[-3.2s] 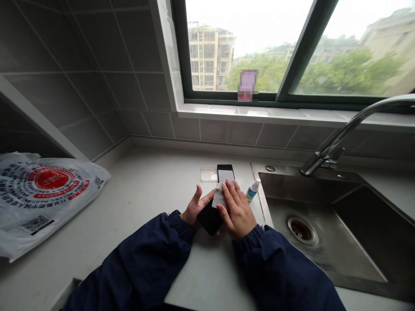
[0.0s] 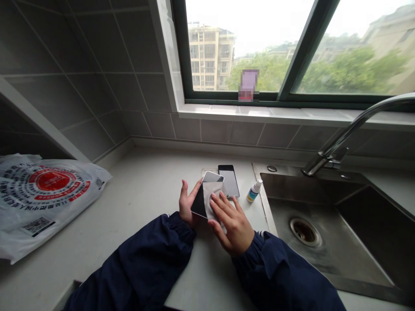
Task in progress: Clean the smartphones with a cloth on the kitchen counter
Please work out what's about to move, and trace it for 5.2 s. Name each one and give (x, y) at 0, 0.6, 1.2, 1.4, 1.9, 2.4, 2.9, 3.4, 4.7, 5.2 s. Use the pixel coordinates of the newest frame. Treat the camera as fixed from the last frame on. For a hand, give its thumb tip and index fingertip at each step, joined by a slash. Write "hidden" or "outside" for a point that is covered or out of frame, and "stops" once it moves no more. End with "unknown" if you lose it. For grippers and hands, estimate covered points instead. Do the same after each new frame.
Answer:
light pink smartphone: (207, 195) (204, 192) (212, 196) (217, 201) (217, 214) (217, 209) (215, 199) (218, 211) (208, 195) (206, 193)
light grey cleaning cloth: (215, 199) (209, 203) (211, 202) (216, 203) (222, 199) (221, 199) (213, 200) (222, 200) (209, 200) (206, 199)
left hand: (186, 180)/(208, 176) (185, 180)/(206, 176) (191, 182)/(212, 179) (197, 184)/(221, 184) (203, 188)/(223, 186) (199, 187)/(222, 186) (194, 183)/(216, 182) (200, 186)/(225, 186) (187, 181)/(209, 178) (187, 180)/(206, 178)
right hand: (212, 221)/(209, 202) (205, 233)/(201, 212) (205, 232)/(202, 208) (209, 224)/(207, 202) (221, 209)/(222, 189) (215, 216)/(215, 193) (203, 237)/(200, 210) (215, 215)/(214, 194) (209, 228)/(205, 206) (207, 232)/(201, 210)

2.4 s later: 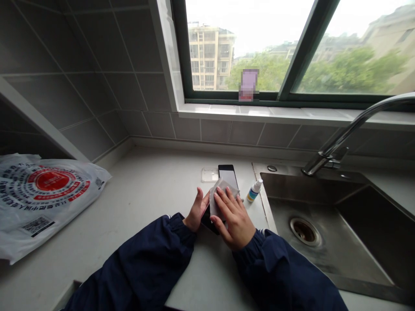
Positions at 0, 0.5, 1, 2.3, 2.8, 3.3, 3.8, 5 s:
light pink smartphone: (217, 208) (215, 198) (218, 211) (208, 195) (206, 193) (208, 193) (217, 202) (214, 206)
light grey cleaning cloth: (221, 199) (213, 199) (222, 200) (209, 199) (206, 199) (209, 202) (217, 200) (222, 194)
left hand: (199, 186)/(222, 185) (194, 182)/(216, 182) (200, 186)/(225, 186) (187, 180)/(209, 178) (187, 180)/(206, 178) (187, 182)/(207, 180) (198, 187)/(223, 186) (198, 183)/(217, 180)
right hand: (215, 216)/(215, 193) (203, 236)/(200, 210) (215, 214)/(214, 193) (209, 227)/(205, 205) (207, 232)/(201, 210) (202, 239)/(198, 211) (208, 226)/(205, 201) (221, 208)/(223, 186)

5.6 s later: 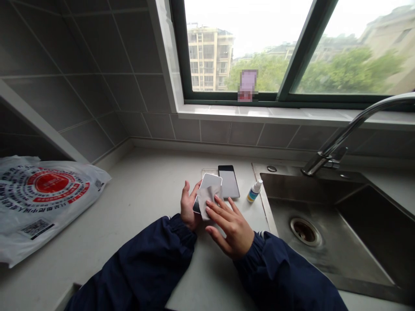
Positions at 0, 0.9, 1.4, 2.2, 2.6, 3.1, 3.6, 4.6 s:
light pink smartphone: (207, 195) (203, 191) (203, 192) (217, 213) (217, 215) (217, 206) (217, 215) (212, 193)
light grey cleaning cloth: (209, 199) (209, 201) (207, 204) (220, 199) (220, 197) (216, 206) (219, 200) (208, 209)
left hand: (188, 182)/(207, 179) (184, 180)/(201, 176) (184, 181)/(202, 178) (203, 187)/(225, 186) (202, 185)/(225, 185) (197, 183)/(220, 184) (205, 187)/(228, 188) (194, 183)/(208, 180)
right hand: (210, 228)/(205, 209) (215, 219)/(207, 210) (206, 235)/(201, 210) (215, 215)/(217, 191) (223, 209)/(223, 189) (217, 220)/(210, 207) (217, 213)/(221, 187) (216, 222)/(208, 202)

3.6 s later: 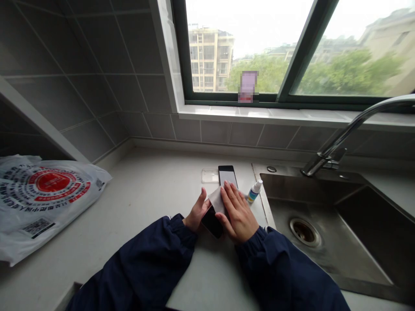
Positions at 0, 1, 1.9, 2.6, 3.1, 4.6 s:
light pink smartphone: (217, 214) (213, 193) (230, 183) (213, 188) (197, 184) (219, 207)
light grey cleaning cloth: (219, 200) (209, 208) (230, 212) (226, 223) (222, 219) (219, 196)
left hand: (206, 186)/(228, 188) (195, 183)/(209, 180) (212, 189)/(213, 181) (213, 198)/(212, 177) (186, 175)/(202, 174) (214, 199)/(225, 191)
right hand: (217, 213)/(222, 187) (217, 222)/(209, 201) (238, 194)/(235, 187) (231, 197)/(219, 196) (226, 200)/(217, 200) (212, 224)/(220, 193)

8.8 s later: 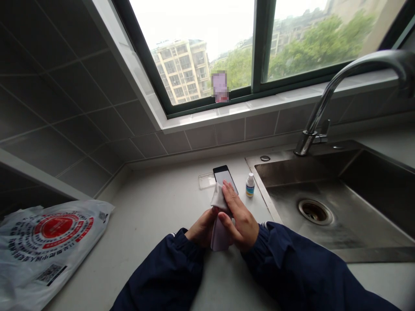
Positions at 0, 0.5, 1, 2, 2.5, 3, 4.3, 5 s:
light pink smartphone: (222, 222) (222, 226) (222, 225) (222, 227) (222, 223) (201, 201) (196, 197) (205, 198)
light grey cleaning cloth: (220, 197) (221, 198) (221, 197) (222, 195) (217, 198) (213, 213) stops
right hand: (221, 214)/(223, 186) (222, 211)/(225, 184) (223, 212)/(225, 186) (233, 201)/(226, 186) (222, 214)/(220, 188) (214, 234)/(204, 209) (217, 223)/(207, 204) (218, 222)/(207, 214)

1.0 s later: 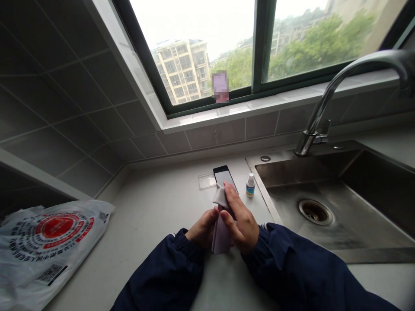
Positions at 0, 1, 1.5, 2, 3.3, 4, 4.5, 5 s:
light pink smartphone: (222, 225) (222, 228) (222, 223) (202, 202) (197, 197) (205, 198) (202, 200) (202, 201)
light grey cleaning cloth: (222, 197) (223, 195) (217, 198) (213, 213) stops
left hand: (217, 207)/(236, 211) (217, 210)/(235, 218) (214, 206)/(229, 200) (190, 190)/(210, 190) (188, 190)/(201, 191) (198, 193)/(211, 192) (193, 192)/(213, 189) (192, 191)/(214, 188)
right hand: (223, 212)/(225, 186) (233, 201)/(226, 186) (223, 215)/(220, 188) (214, 234)/(204, 209) (217, 223)/(207, 205) (218, 223)/(207, 214) (218, 220)/(208, 209) (215, 218)/(208, 209)

